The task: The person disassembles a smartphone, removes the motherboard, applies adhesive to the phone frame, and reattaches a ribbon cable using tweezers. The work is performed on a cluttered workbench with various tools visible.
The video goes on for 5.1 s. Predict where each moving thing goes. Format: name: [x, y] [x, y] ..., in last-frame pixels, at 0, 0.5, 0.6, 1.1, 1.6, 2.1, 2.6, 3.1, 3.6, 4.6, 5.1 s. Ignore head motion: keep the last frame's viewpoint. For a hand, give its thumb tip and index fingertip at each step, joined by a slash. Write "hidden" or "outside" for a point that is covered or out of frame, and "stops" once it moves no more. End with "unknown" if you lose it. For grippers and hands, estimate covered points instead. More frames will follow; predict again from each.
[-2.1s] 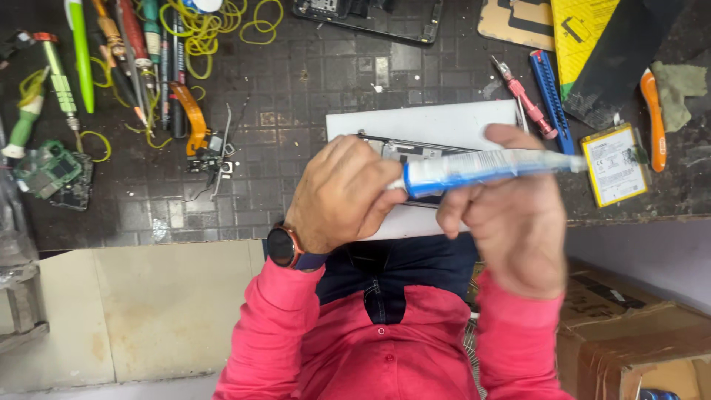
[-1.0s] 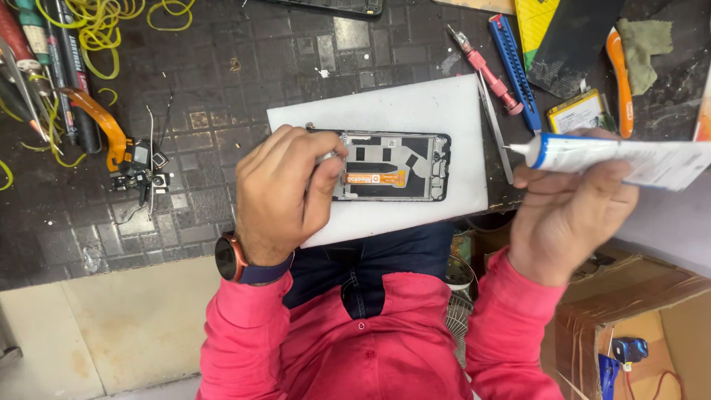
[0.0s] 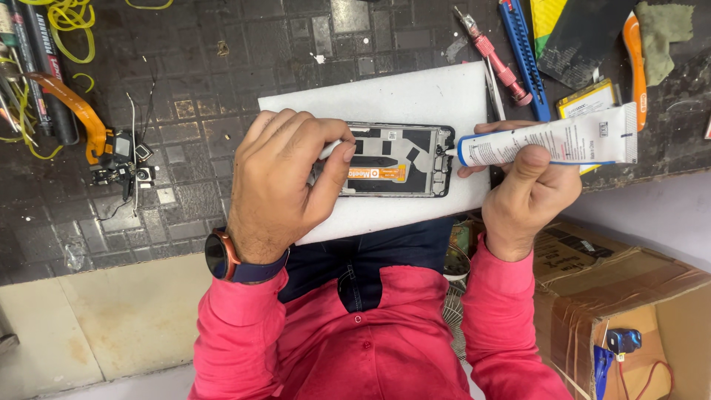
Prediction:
blue and white glue tube: [547, 141] [543, 140] [545, 141] [548, 144] [543, 159] [536, 161] [542, 162] [539, 162] [533, 160] [541, 162] [529, 142]
small white tube cap: [330, 149] [330, 150] [330, 149] [330, 149] [330, 149] [329, 151] [329, 150] [329, 149] [329, 149] [343, 144] [349, 143]
right hand: [540, 155]/[490, 140] [535, 151]/[489, 140] [534, 151]/[489, 140] [536, 154]/[493, 140] [522, 163]/[495, 140] [513, 166]/[493, 137] [519, 167]/[498, 140] [516, 167]/[487, 147] [509, 165]/[488, 141] [519, 170]/[496, 144] [515, 164]/[484, 135]

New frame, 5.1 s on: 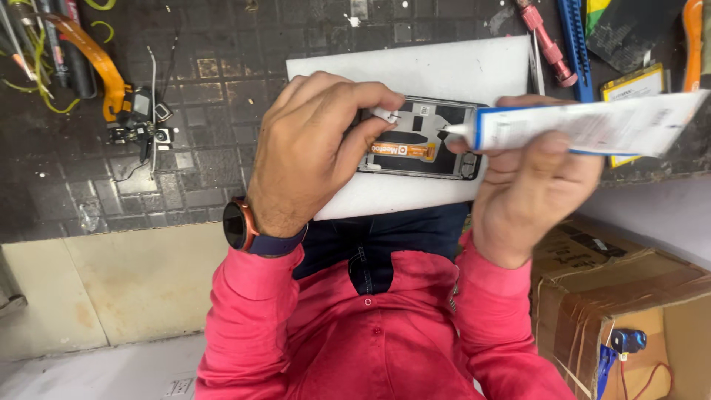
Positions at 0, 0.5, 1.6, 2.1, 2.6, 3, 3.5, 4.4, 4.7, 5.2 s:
blue and white glue tube: [583, 127] [541, 127] [540, 130] [537, 134] [543, 126] [542, 130] [542, 131] [541, 117] stops
small white tube cap: [383, 114] [381, 119] [382, 122] [381, 121] [384, 121] [382, 124] [382, 124] [388, 129] stops
black and silver phone frame: [409, 136] [396, 142] stops
left hand: [387, 121]/[386, 102] [389, 129]/[384, 107] [388, 129]/[385, 108] [390, 131]/[390, 105] [392, 131]/[389, 110] [389, 132]/[391, 110] [389, 132]/[390, 110] [391, 140]/[396, 115] stops
right hand: [567, 148]/[529, 117] [516, 141]/[487, 111] [509, 144]/[489, 112] [501, 144]/[489, 112] [511, 141]/[491, 112] [512, 146]/[499, 113] [509, 143]/[500, 113] [515, 130]/[507, 105] [520, 125]/[507, 102] [521, 132]/[510, 105]

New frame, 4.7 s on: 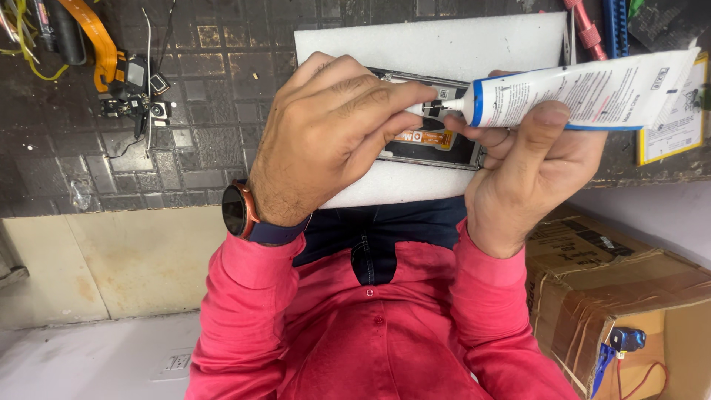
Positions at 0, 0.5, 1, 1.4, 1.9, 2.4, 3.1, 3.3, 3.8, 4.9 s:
blue and white glue tube: [581, 97] [580, 101] [578, 105] [577, 101] [577, 100] [573, 103] [572, 113] [571, 111] [564, 124] [391, 183]
small white tube cap: [414, 109] [412, 109] [411, 111] [417, 121] [421, 126] [421, 126] [423, 127] [425, 129] [414, 128] [317, 135]
black and silver phone frame: [420, 124] [420, 126] [420, 127] [427, 133] [432, 135] [432, 136] [432, 135] [434, 135] [427, 134] [404, 120]
left hand: [412, 125]/[420, 95] [411, 125]/[419, 94] [415, 126]/[419, 94] [425, 136]/[432, 100] [421, 142]/[430, 109] [422, 141]/[428, 108] [415, 139]/[429, 110] [415, 141]/[430, 113] [403, 142]/[417, 113] [390, 167]/[358, 160]
right hand: [560, 111]/[542, 85] [561, 119]/[546, 89] [555, 122]/[541, 91] [563, 118]/[537, 96] [574, 119]/[542, 98] [570, 121]/[542, 97] [567, 134]/[555, 98] [565, 132]/[554, 99] [538, 138]/[543, 106] [422, 190]/[442, 151]

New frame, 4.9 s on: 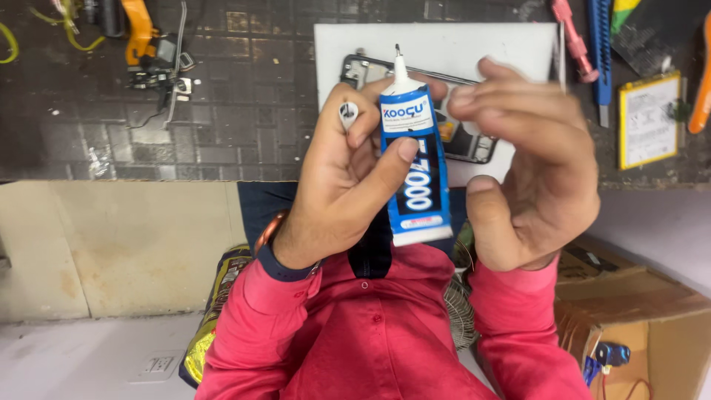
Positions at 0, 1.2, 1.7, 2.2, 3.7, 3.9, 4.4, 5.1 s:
blue and white glue tube: [413, 161] [411, 162] [415, 210] [415, 221] [417, 210] [410, 198] [284, 40] outside
small white tube cap: [349, 113] [505, 110] [500, 189] [472, 202] hidden [431, 182] outside hidden
pink precision screwdriver: [573, 40] [573, 40] [573, 40] [573, 40] [573, 40] [573, 40] [586, 22] outside
left hand: [413, 146]/[384, 139] [421, 175]/[414, 125] [441, 206]/[421, 180] [441, 219]/[416, 198] [448, 217]/[427, 175] [432, 207]/[419, 172] outside outside
right hand: [446, 161]/[468, 121] [514, 114]/[501, 104] [514, 174]/[512, 161] [494, 187]/[487, 174] [434, 194]/[456, 174] [464, 186]/[477, 153] [580, 70]/[597, 55] [676, 36]/[682, 37]

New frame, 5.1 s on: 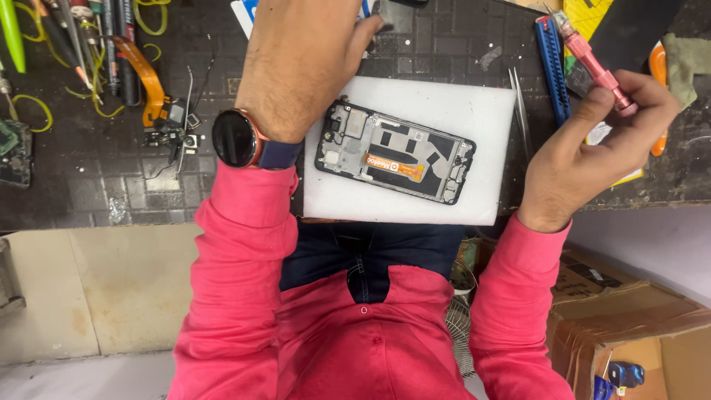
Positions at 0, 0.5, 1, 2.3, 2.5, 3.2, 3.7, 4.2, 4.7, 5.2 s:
blue and white glue tube: [247, 13] [255, 28] [365, 22] [332, 41] [298, 44] [210, 63] [209, 65] [246, 69] [291, 73] [291, 73]
pink precision screwdriver: [592, 62] [561, 56] [515, 57] [510, 81] stops
tiny round metal component: [343, 98] [343, 98] [343, 98] [343, 98] [343, 98] [343, 98] [343, 98] [343, 98] [390, 124] [431, 146]
left hand: [371, 23]/[353, 3] [369, 38]/[359, 12] unknown
right hand: [602, 89]/[610, 88] [576, 87]/[584, 86] [545, 105]/[554, 95] [557, 100]/[557, 97] [563, 102]/[561, 99] [552, 110]/[554, 104] [569, 108]/[567, 105] [400, 150]/[397, 120] [339, 112]/[348, 97] [483, 162]/[493, 162]

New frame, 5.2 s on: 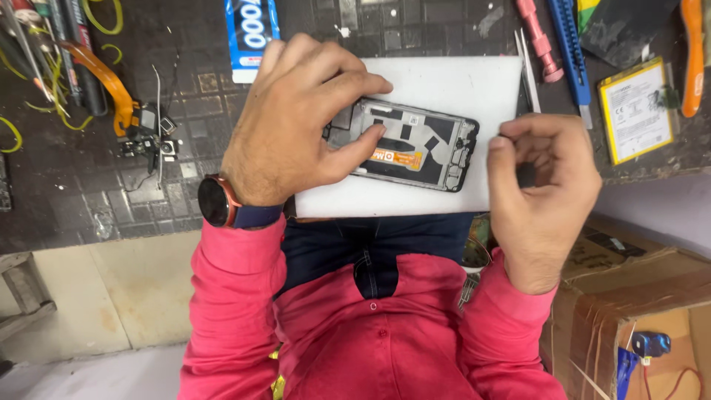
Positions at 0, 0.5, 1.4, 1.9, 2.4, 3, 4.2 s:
metal tweezers: [528, 72] [528, 72] [528, 72] [528, 72] [528, 72] [528, 72] [522, 112]
tiny round metal component: [430, 125] [476, 141] [465, 144] [459, 145] [461, 146] hidden [457, 147]
left hand: [377, 128]/[377, 93] [369, 125]/[378, 105] [374, 129]/[379, 104] [370, 130]/[375, 107] [368, 131]/[374, 107] [368, 131]/[375, 108] [364, 132]/[375, 98]
right hand: [494, 137]/[506, 136] [487, 149]/[490, 143] [472, 148]/[473, 140] [467, 145]/[471, 135] [475, 153]/[478, 139] [482, 157]/[468, 143] [543, 159]/[545, 149]

